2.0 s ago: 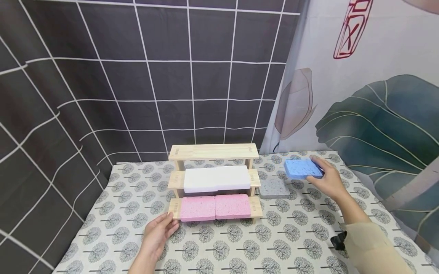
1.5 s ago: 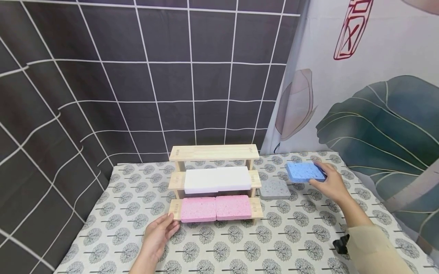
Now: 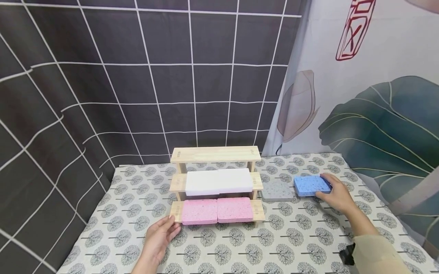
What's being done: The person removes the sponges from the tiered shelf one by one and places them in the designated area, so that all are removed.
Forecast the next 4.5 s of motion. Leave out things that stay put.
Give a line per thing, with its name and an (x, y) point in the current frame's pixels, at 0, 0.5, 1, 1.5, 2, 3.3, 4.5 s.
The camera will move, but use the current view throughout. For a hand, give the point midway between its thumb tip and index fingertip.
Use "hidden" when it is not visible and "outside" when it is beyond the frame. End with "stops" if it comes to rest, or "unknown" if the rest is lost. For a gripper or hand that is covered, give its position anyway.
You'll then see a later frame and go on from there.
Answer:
blue sponge: (312, 185) (313, 188) (312, 190) (312, 191) (314, 196) stops
right hand: (323, 184) (323, 187) (323, 188) (324, 189) (316, 176) (255, 179) (243, 181)

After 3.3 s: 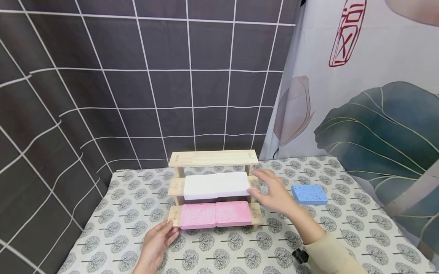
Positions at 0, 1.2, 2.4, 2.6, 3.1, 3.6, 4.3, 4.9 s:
white sponge: (233, 183) (233, 183) (248, 183) (251, 182) (257, 181) (267, 180) (281, 182) (284, 191)
right hand: (252, 181) (241, 184) (257, 184) (260, 184) (266, 183) (277, 182) (291, 184) (294, 193)

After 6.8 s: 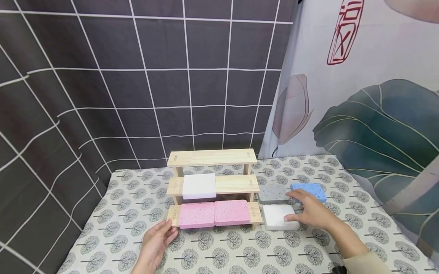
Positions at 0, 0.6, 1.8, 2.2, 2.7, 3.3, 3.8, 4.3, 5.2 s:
right hand: (289, 207) (285, 187) (256, 177) (248, 177) (239, 179) (230, 182) (222, 183) (216, 182) (211, 183)

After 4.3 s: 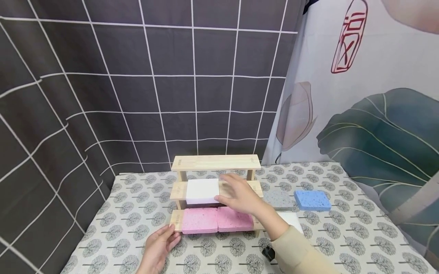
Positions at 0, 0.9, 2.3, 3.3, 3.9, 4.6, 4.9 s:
white sponge: (202, 190) (203, 191) (210, 190) (228, 189) (239, 186) (252, 187) (258, 186)
right hand: (219, 187) (215, 188) (217, 189) (236, 188) (247, 187) (260, 188) (267, 188)

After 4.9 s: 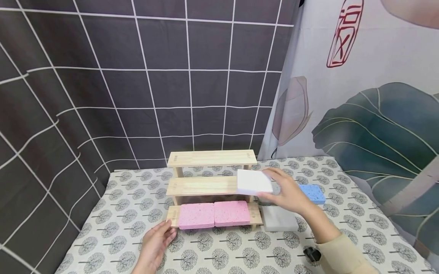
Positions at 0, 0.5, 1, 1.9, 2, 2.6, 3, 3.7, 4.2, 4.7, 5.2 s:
white sponge: (254, 182) (262, 183) (269, 184) (283, 187) (285, 188) (298, 193) (303, 197) (316, 206) (318, 212) stops
right hand: (263, 183) (270, 184) (277, 184) (291, 188) (293, 188) (306, 194) (312, 198) (325, 208) (327, 215) (327, 205) (320, 196)

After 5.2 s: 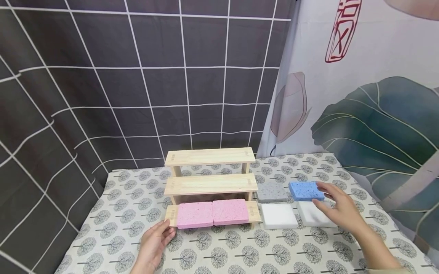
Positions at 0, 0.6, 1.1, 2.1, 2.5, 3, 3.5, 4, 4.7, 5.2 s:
pink sponge: (230, 212) (230, 212) (230, 212) (230, 212) (230, 212) (230, 212) (231, 212) (231, 212) (236, 212) (243, 212)
right hand: (319, 193) (297, 190) (277, 196) (260, 200) (254, 205) (247, 209) (241, 212) (241, 212) (246, 213) (254, 213)

